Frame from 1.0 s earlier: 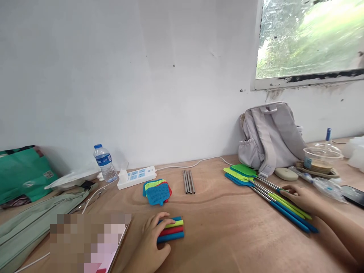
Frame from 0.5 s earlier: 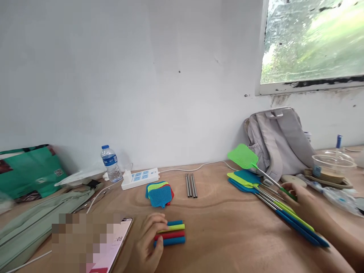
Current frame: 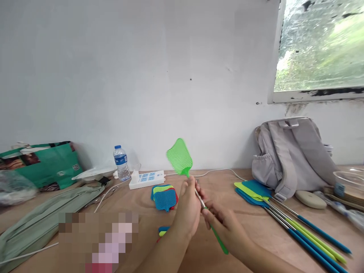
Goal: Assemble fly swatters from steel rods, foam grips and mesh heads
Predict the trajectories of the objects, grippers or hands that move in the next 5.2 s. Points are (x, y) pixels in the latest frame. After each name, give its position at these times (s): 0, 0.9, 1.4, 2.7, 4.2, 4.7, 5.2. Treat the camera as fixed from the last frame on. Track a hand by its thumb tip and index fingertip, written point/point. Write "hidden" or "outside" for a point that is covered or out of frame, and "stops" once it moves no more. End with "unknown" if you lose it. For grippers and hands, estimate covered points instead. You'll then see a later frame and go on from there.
green mesh swatter head: (180, 157) (157, 154) (81, 136) (180, 155) (187, 195) (181, 206) (145, 191)
green foam grip: (220, 239) (208, 227) (181, 261) (171, 254) stops
steel rod: (199, 197) (188, 201) (132, 191) (179, 208) (244, 192) (232, 198) (243, 191)
left hand: (194, 173)/(198, 183) (174, 167)/(178, 184) (106, 155)/(109, 164) (181, 172)/(182, 178) (184, 191)/(187, 190) unknown
right hand: (203, 209)/(204, 219) (198, 207)/(197, 224) (186, 266)/(183, 263) (188, 260)/(186, 259) (222, 197)/(216, 195) (219, 204)/(213, 207) (227, 190)/(222, 192)

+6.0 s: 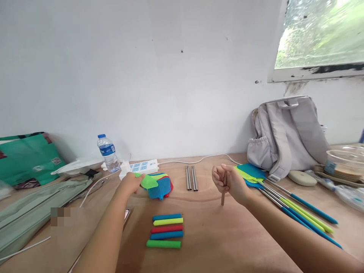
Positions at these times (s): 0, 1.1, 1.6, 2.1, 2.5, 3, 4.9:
green mesh swatter head: (147, 181) (157, 177) stops
steel rod: (224, 188) (209, 175) (196, 178) (193, 176) (192, 176) (198, 177) (198, 177)
blue mesh swatter head: (252, 171) (252, 171) (252, 171) (252, 171) (252, 171) (252, 171) (327, 250)
blue foam grip: (314, 209) (314, 209) (314, 209) (314, 209) (314, 209) (314, 209) outside
steel rod: (279, 187) (279, 187) (279, 187) (279, 187) (279, 187) (279, 187) (266, 267)
left hand: (145, 174)/(140, 178) (164, 194)/(168, 196) (186, 196)/(191, 187) (187, 197)/(192, 188) (186, 197)/(191, 188) (186, 195)/(189, 185) outside
right hand: (220, 167)/(221, 180) (210, 182)/(205, 171) (196, 187)/(194, 176) (196, 191)/(190, 185) (194, 190)/(189, 184) (265, 199)/(256, 195) (239, 267)/outside

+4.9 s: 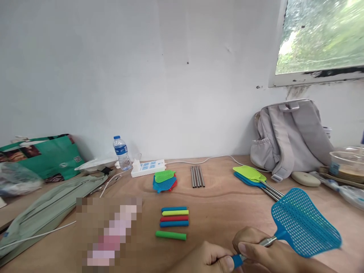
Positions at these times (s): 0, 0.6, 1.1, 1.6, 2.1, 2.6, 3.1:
green foam grip: (171, 235) (174, 237) (177, 238) (173, 228) (178, 219) (176, 221) (173, 223)
blue mesh swatter head: (305, 223) (305, 196) (292, 194) (290, 193) (288, 192) (290, 192) (293, 192)
blue foam grip: (235, 262) (199, 254) (171, 249) (178, 232) (182, 223) (183, 223) (219, 228)
steel rod: (260, 246) (263, 217) (256, 226) (254, 227) (253, 226) stops
blue foam grip: (174, 209) (174, 209) (174, 209) (180, 208) (184, 204) (180, 203) (180, 203)
yellow-green foam grip: (175, 213) (175, 213) (175, 213) (180, 212) (184, 207) (181, 207) (181, 207)
red foam grip: (174, 218) (174, 218) (174, 218) (179, 217) (182, 210) stops
blue foam grip: (174, 224) (174, 224) (174, 224) (179, 222) (182, 215) stops
right hand: (237, 245)/(248, 262) (260, 207)/(272, 216) (252, 217)/(265, 224) (250, 218)/(262, 226) stops

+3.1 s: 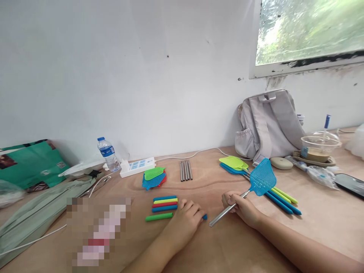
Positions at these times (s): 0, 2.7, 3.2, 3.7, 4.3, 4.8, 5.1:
blue mesh swatter head: (263, 177) (145, 175) stops
blue foam grip: (202, 216) (187, 196) stops
steel rod: (230, 209) (234, 186) (219, 177) (199, 170) (191, 170) stops
yellow-green foam grip: hidden (274, 194) (274, 194) (274, 194) (274, 194) (268, 195) (263, 196)
left hand: (201, 217)/(205, 215) (141, 168)/(141, 168) (151, 192)/(153, 183) (151, 206)/(158, 205) (149, 203)/(154, 202) (151, 203)/(155, 203) (152, 204)/(157, 205)
right hand: (228, 202)/(237, 208) (229, 167)/(232, 170) (211, 173)/(211, 168) (192, 160)/(192, 158) (219, 178)/(217, 174) (258, 183)/(261, 184) (259, 183)/(261, 186)

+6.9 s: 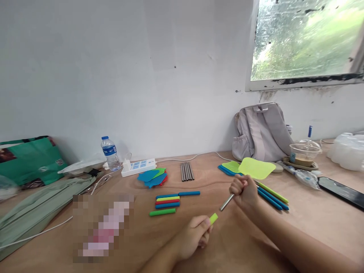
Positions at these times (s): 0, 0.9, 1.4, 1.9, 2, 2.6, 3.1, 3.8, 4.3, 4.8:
yellow-green mesh swatter head: (257, 168) (245, 168) (245, 168) (246, 169) (246, 169) (243, 168) (230, 156) (192, 194) (199, 209) (197, 210)
yellow-green foam grip: (212, 221) (199, 200) (193, 196) (191, 197) stops
steel rod: (232, 196) (229, 205) (228, 204) (227, 203) (227, 203) (227, 203) (237, 200) (233, 197) (233, 192) (239, 187)
left hand: (211, 216)/(208, 234) (193, 206)/(199, 195) (217, 214)/(220, 202) (214, 213)/(210, 197) (214, 213)/(209, 197) (214, 210)/(206, 194) (209, 207)/(205, 187) (191, 197)/(193, 202) (186, 204)/(197, 203) (178, 198)/(190, 199)
right hand: (240, 178)/(246, 186) (232, 184)/(237, 192) (233, 184)/(238, 192) (234, 183)/(238, 192) (234, 183)/(239, 192) (232, 182)/(236, 191) (229, 173)/(230, 181) (214, 200)/(210, 199) (218, 198)/(213, 201) (220, 195)/(212, 198)

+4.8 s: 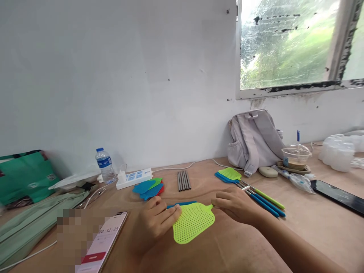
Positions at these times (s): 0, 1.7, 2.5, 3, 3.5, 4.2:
yellow-green mesh swatter head: (193, 222) outside (130, 205) (129, 187) (147, 180) (144, 179)
steel rod: (232, 196) (205, 235) hidden hidden (233, 197) hidden
right hand: (216, 204)/(209, 208) (194, 256)/(194, 253) unknown

